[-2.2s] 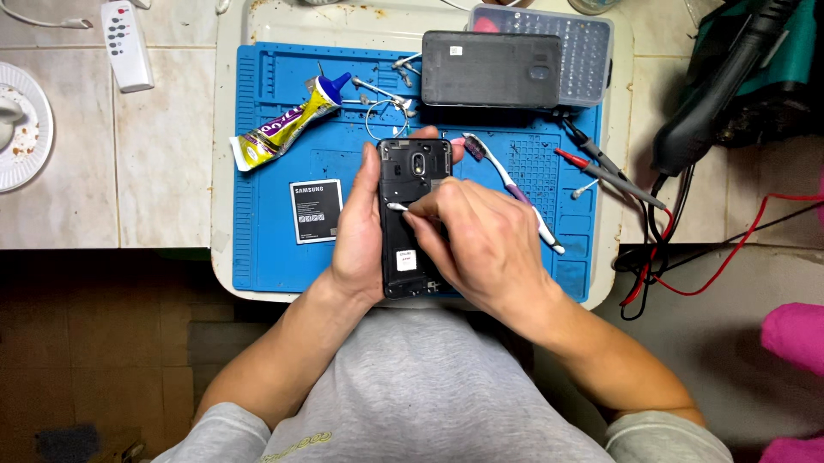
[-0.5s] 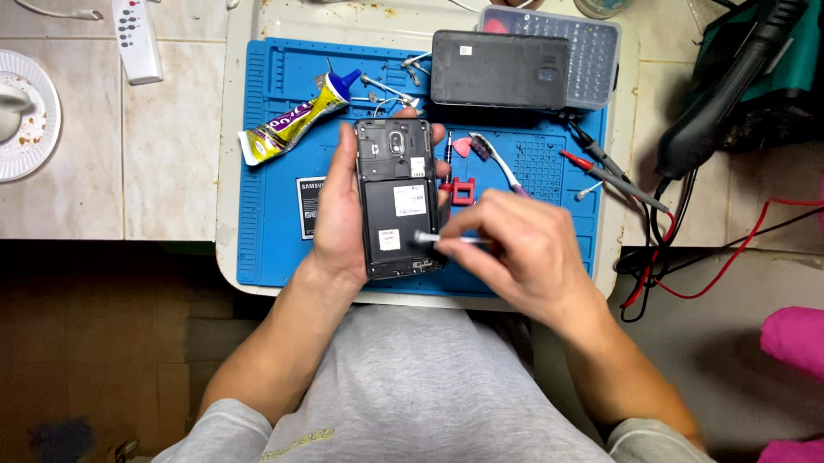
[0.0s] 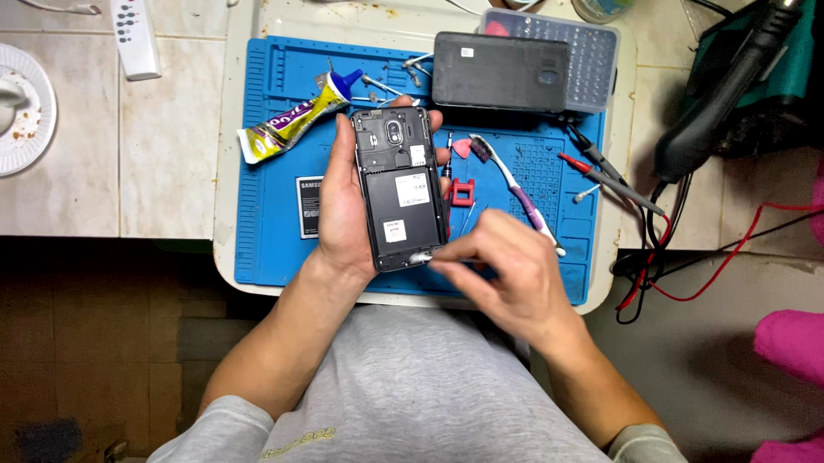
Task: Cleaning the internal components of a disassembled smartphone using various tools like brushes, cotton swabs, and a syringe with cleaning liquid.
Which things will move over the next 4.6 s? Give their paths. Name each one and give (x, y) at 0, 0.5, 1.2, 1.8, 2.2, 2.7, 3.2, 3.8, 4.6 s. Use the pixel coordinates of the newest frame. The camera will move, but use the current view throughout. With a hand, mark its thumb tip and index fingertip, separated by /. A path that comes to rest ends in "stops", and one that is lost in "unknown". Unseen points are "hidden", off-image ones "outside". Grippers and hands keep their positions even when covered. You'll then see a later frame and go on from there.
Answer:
black smartphone without back cover: (400, 190) (387, 182) (409, 208) (427, 234) (426, 232) (420, 230) (413, 228) (423, 234) (424, 235)
white cotton swab: (435, 258) (440, 250) (442, 221) (450, 168) (454, 167) (483, 167) (469, 184) (457, 177) (446, 175)
left hand: (343, 118)/(410, 105) (326, 115)/(393, 93) (351, 136)/(428, 117) (401, 166)/(456, 151) (402, 167)/(456, 152) (380, 161)/(455, 147) (369, 154)/(439, 145) (389, 158)/(457, 150) (388, 162)/(456, 156)
right hand: (434, 263)/(441, 257) (435, 255)/(448, 250) (454, 208)/(467, 222) (449, 162)/(470, 165) (448, 155)/(469, 172) (472, 154)/(506, 180) (468, 176)/(500, 200) (462, 179)/(468, 179) (475, 182)/(477, 183)

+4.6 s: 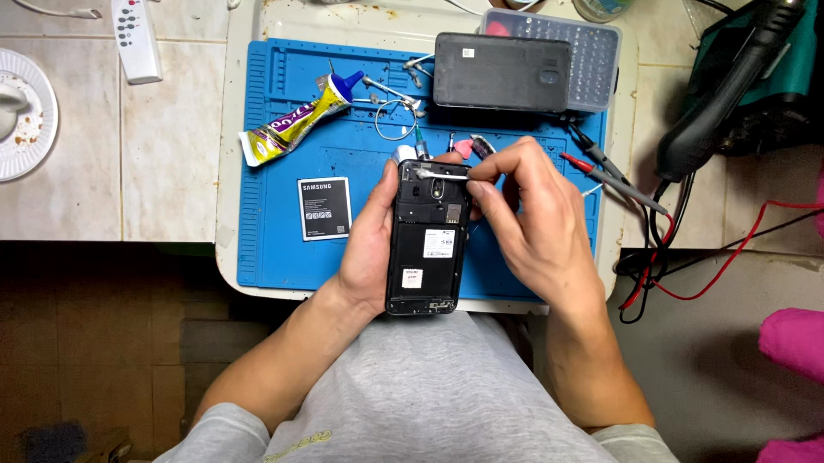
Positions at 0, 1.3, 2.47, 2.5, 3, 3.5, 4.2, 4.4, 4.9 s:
white cotton swab: (449, 177) (431, 211) (481, 216) (479, 215) (481, 218) (475, 215) (475, 216) (478, 202) (490, 182)
right hand: (479, 184)/(481, 185) (453, 206)/(457, 209) (507, 213)/(511, 215) (505, 216)/(509, 218) (505, 217)/(511, 217) (505, 219)/(507, 221) (506, 222)/(506, 223) (515, 211)/(511, 212) (519, 193)/(519, 195)

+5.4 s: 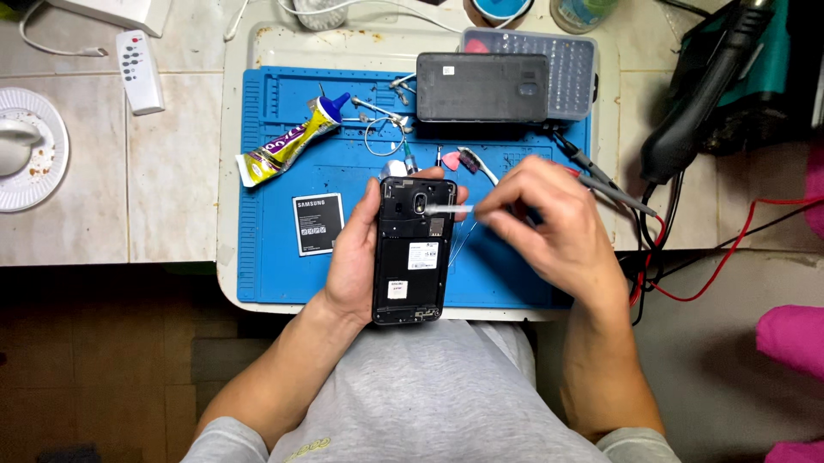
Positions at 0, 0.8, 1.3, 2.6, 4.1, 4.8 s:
black smartphone without back cover: (413, 251) (412, 252) (412, 252) (377, 236) (397, 277) (404, 278)
white cotton swab: (457, 208) (438, 214) (447, 208) (488, 196) stops
syringe with green needle hub: (411, 162) (411, 162) (411, 162) (411, 162) (540, 174) (529, 220)
left hand: (375, 179)/(442, 175) (377, 184)/(435, 174) (374, 185)/(435, 174) (327, 171)/(389, 155) (347, 190)/(426, 185) (359, 191)/(438, 190)
right hand: (479, 210)/(482, 213) (470, 217)/(466, 219) (486, 216)/(482, 224) (479, 227)/(500, 224) (556, 175)/(569, 157) (552, 216)/(582, 205)

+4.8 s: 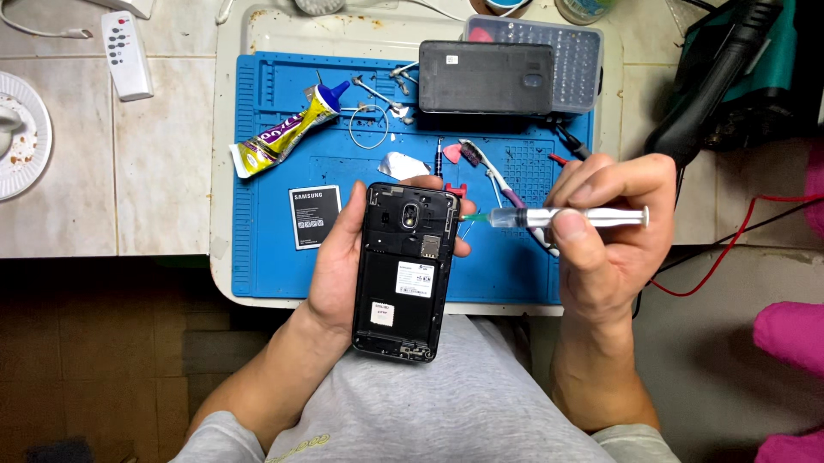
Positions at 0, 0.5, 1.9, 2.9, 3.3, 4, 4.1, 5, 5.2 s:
black smartphone without back cover: (406, 273) (407, 271) (408, 269) (417, 267) (416, 264) (410, 258) (408, 256) (398, 239) (398, 239)
syringe with green needle hub: (556, 217) (555, 215) (558, 205) (557, 198) (562, 200) (537, 213) (525, 224) (457, 263) (456, 267)
left hand: (360, 183)/(441, 183) (362, 180)/(444, 183) (364, 185)/(442, 184) (380, 190)/(450, 193) (382, 190)/(448, 190) (372, 194)/(429, 179) (364, 190)/(424, 173) (331, 192)/(371, 154) (332, 193)/(372, 154)
right hand: (562, 212)/(592, 200) (560, 205)/(589, 196) (565, 195)/(594, 188) (562, 184)/(588, 177) (568, 188)/(597, 182) (535, 206)/(573, 202) (518, 216)/(556, 211) (450, 264)/(480, 271) (447, 267)/(477, 274)

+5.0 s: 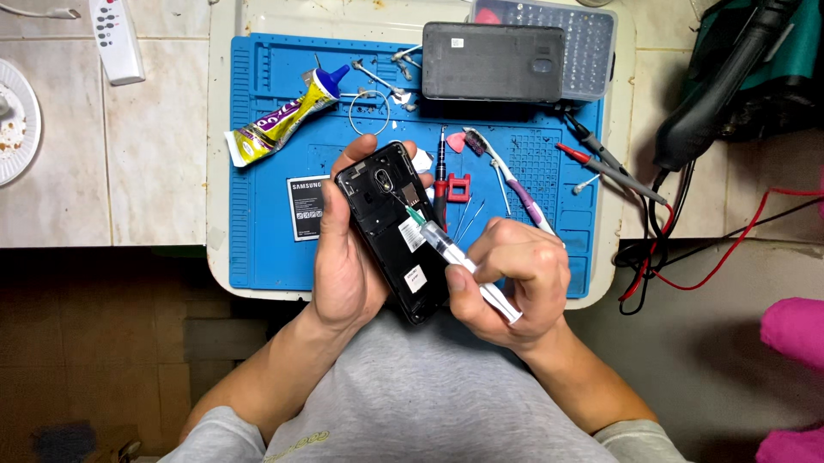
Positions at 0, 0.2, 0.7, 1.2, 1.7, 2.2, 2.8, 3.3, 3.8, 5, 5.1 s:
black smartphone without back cover: (399, 234) (399, 234) (395, 232) (396, 238) (392, 243) (394, 246) (399, 252) (410, 258) (404, 255) stops
syringe with green needle hub: (461, 262) (461, 266) (465, 268) (475, 268) (488, 264) (509, 252) (537, 244) (544, 227) (556, 217) (501, 197) (501, 197)
pink and white toothbrush: (515, 184) (515, 184) (515, 184) (515, 184) (515, 184) (515, 184) (515, 184) (515, 184) (515, 184) (516, 189) (533, 185)
left hand: (330, 186)/(371, 145) (330, 186)/(372, 145) (323, 179)/(370, 141) (328, 173)/(386, 144) (330, 171)/(399, 152) (334, 171)/(409, 154) (346, 171)/(423, 163) (361, 178)/(438, 177) (355, 178)/(431, 174) (349, 175)/(420, 167) (354, 176)/(422, 167)
right hand: (454, 262)/(484, 270) (450, 265)/(481, 273) (451, 267)/(485, 276) (462, 263)/(495, 273) (477, 260)/(509, 269) (501, 246)/(538, 251) (529, 235)/(563, 237) (541, 219)/(570, 217) (559, 212)/(584, 208) (513, 194)/(532, 192) (534, 188)/(549, 186)

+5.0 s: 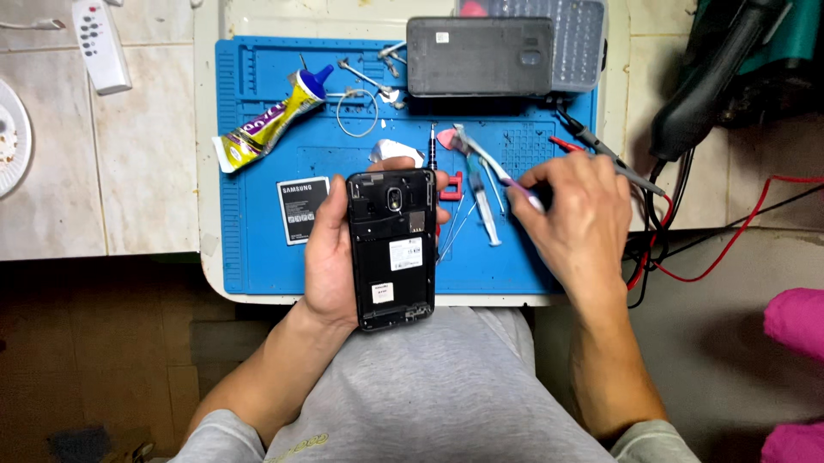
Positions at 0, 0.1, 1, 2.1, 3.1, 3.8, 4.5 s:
black smartphone without back cover: (391, 250) (394, 251) (400, 259) (391, 257) (397, 258) (399, 258) (406, 264)
pink and white toothbrush: (512, 184) (529, 179) (491, 197) (476, 206) (483, 201) (469, 215) (479, 194)
left hand: (339, 176)/(411, 165) (344, 177)/(413, 165) (360, 180)/(425, 173) (345, 175)/(413, 168) (355, 176)/(422, 172) (354, 181)/(413, 169) (368, 185)/(425, 178)
right hand: (509, 189)/(529, 186) (531, 182)/(546, 180) (494, 209)/(492, 192) (478, 215)/(483, 206) (483, 208)/(490, 200) (467, 219)/(475, 210) (480, 196)/(484, 189)

